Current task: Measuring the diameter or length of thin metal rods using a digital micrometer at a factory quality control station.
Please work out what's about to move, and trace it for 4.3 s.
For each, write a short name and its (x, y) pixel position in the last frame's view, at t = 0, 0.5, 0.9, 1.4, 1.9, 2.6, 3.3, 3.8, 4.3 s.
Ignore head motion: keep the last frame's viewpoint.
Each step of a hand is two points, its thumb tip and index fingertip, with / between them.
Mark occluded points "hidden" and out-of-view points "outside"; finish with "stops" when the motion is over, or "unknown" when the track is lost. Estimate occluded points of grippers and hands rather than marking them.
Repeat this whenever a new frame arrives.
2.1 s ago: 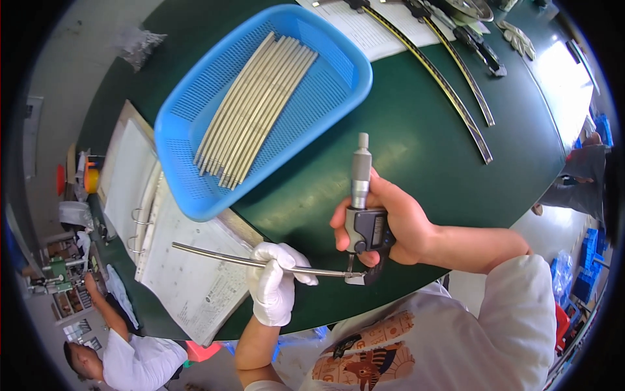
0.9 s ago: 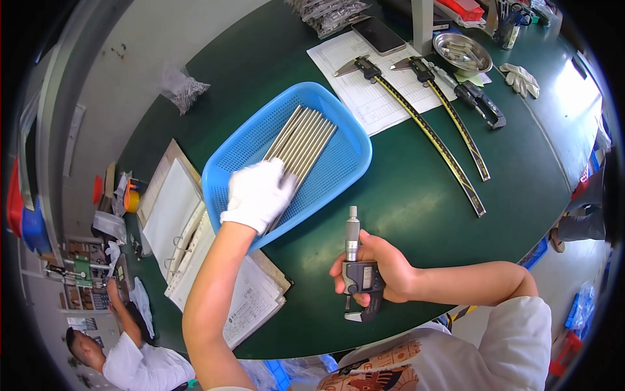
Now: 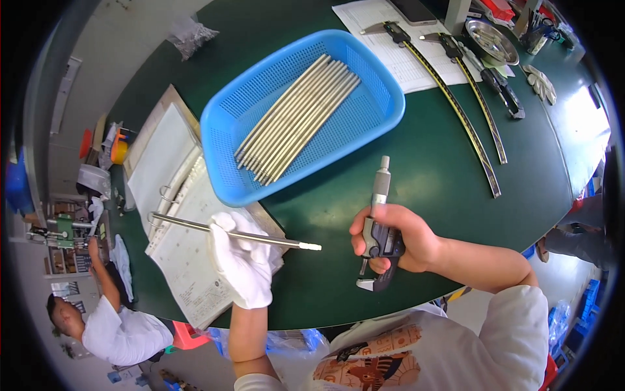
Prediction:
thin steel rod: (235, 234) (269, 249) (274, 252) (277, 255) (279, 255) (279, 255) (279, 256) (279, 255) (284, 257)
left hand: (212, 222)/(230, 226) (283, 251)/(294, 249) (289, 252)/(298, 253) (300, 258)/(305, 258) (302, 258)/(307, 259) (300, 257)/(305, 260) (299, 258)/(303, 260) (300, 257)/(304, 259) (303, 259)/(310, 260)
right hand: (377, 207)/(358, 232) (360, 264)/(360, 250) (401, 184)/(364, 227) (398, 187)/(363, 227) (401, 185)/(363, 229) stops

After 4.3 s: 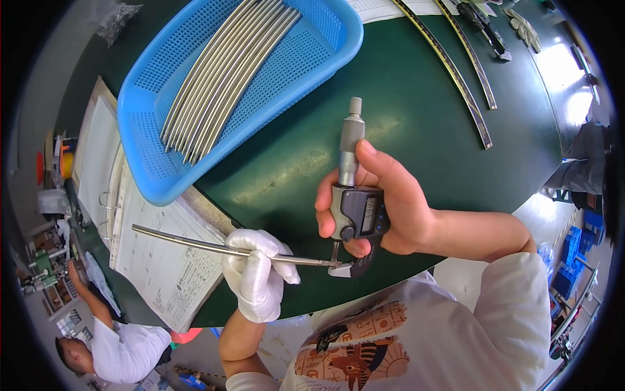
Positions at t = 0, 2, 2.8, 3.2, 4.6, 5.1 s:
digital micrometer: (353, 199) (352, 203) (367, 197) (382, 185) (384, 174) (385, 176)
thin steel rod: (235, 251) (239, 255) (242, 239) (248, 228) (251, 222) (249, 221)
left hand: (258, 250)/(267, 249) (265, 255)/(272, 252) (290, 241)/(293, 239) (306, 236)/(313, 236) (311, 234)/(333, 235) (320, 237)/(339, 239)
right hand: (365, 137)/(324, 209) (368, 137)/(321, 211) (380, 133)/(339, 196) (392, 119)/(359, 178) (391, 110)/(359, 170) (389, 108)/(361, 173)

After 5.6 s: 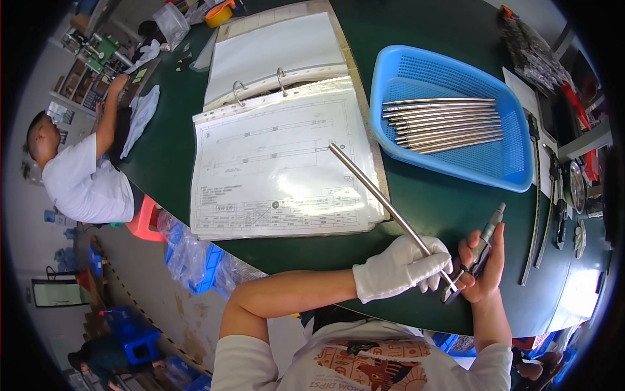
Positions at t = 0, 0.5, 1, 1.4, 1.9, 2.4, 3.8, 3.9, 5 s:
digital micrometer: (478, 256) (473, 255) (461, 255) (458, 255) (457, 255) (455, 254) (462, 255) stops
thin steel rod: (395, 215) (385, 187) (446, 99) (432, 97) hidden hidden hidden hidden hidden
thin steel rod: hidden hidden hidden hidden hidden (460, 107) (387, 235) (387, 236) (395, 240)
left hand: (444, 260)/(445, 269) (424, 218)/(418, 245) (443, 105)/(417, 109) (422, 101)/(403, 97) (435, 147)/(420, 135) (435, 121)/(424, 117) (402, 245)/(394, 252) stops
right hand: (502, 224)/(476, 242) (490, 225)/(471, 238) (483, 223)/(455, 240) (480, 225)/(446, 245) (479, 225)/(445, 243) (475, 225)/(442, 242) (481, 227)/(451, 244) (481, 227)/(450, 244) (486, 225)/(447, 248)

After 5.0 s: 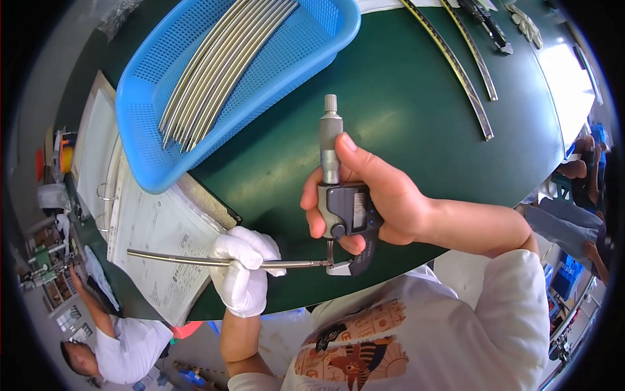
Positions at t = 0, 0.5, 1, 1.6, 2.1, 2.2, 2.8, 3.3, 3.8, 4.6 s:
digital micrometer: (339, 198) (341, 196) (339, 198) (341, 198) (342, 198) (339, 201) (347, 196) (371, 189) (377, 175) (397, 153)
thin steel rod: (229, 263) (229, 263) (230, 264) (235, 266) (236, 262) (233, 266) (239, 262) (240, 243) (245, 232) (239, 228)
left hand: (236, 264)/(254, 262) (247, 266)/(263, 263) (248, 266)/(263, 263) (253, 270)/(269, 264) (253, 266)/(268, 262) (251, 268)/(267, 263) (258, 262)/(276, 259) (292, 243)/(304, 246) (298, 237)/(311, 241) (275, 235)/(298, 239)
right hand: (343, 132)/(308, 209) (348, 129)/(312, 206) (346, 130)/(310, 208) (346, 132)/(311, 211) (347, 137)/(312, 207) (347, 136)/(310, 209) (351, 130)/(315, 209) (379, 120)/(348, 186) (383, 116)/(359, 175) (406, 94)/(378, 150)

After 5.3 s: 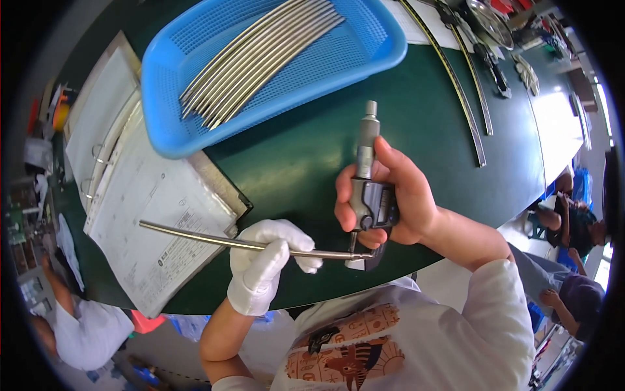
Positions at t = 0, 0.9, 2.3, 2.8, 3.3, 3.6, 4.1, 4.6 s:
thin steel rod: (254, 245) (257, 259) hidden (260, 256) stops
left hand: (283, 244)/(303, 247) (283, 259)/(299, 259) unknown
right hand: (383, 139)/(347, 198) (374, 147)/(336, 215) (390, 145)/(343, 213) (382, 141)/(343, 211) (375, 145)/(339, 209) stops

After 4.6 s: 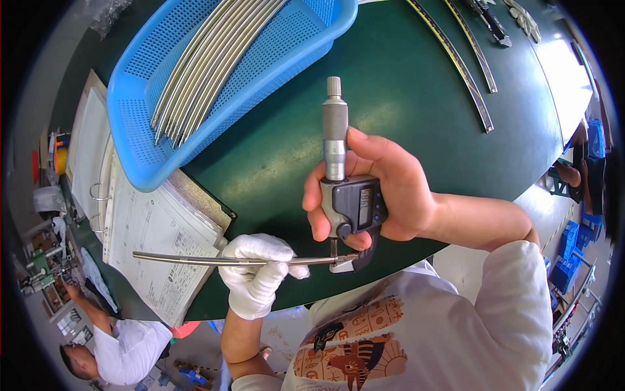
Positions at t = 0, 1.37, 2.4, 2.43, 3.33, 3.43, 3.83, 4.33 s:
thin steel rod: (245, 262) (243, 267) (251, 266) (251, 265) (264, 262) (263, 263) (275, 263) (277, 262)
left hand: (286, 263)/(278, 254) (282, 265)/(276, 257) (268, 266)/(278, 259) (251, 265)/(270, 258) (236, 257)/(268, 257) (234, 256)/(267, 257) (253, 258)/(285, 255) (243, 257)/(276, 256)

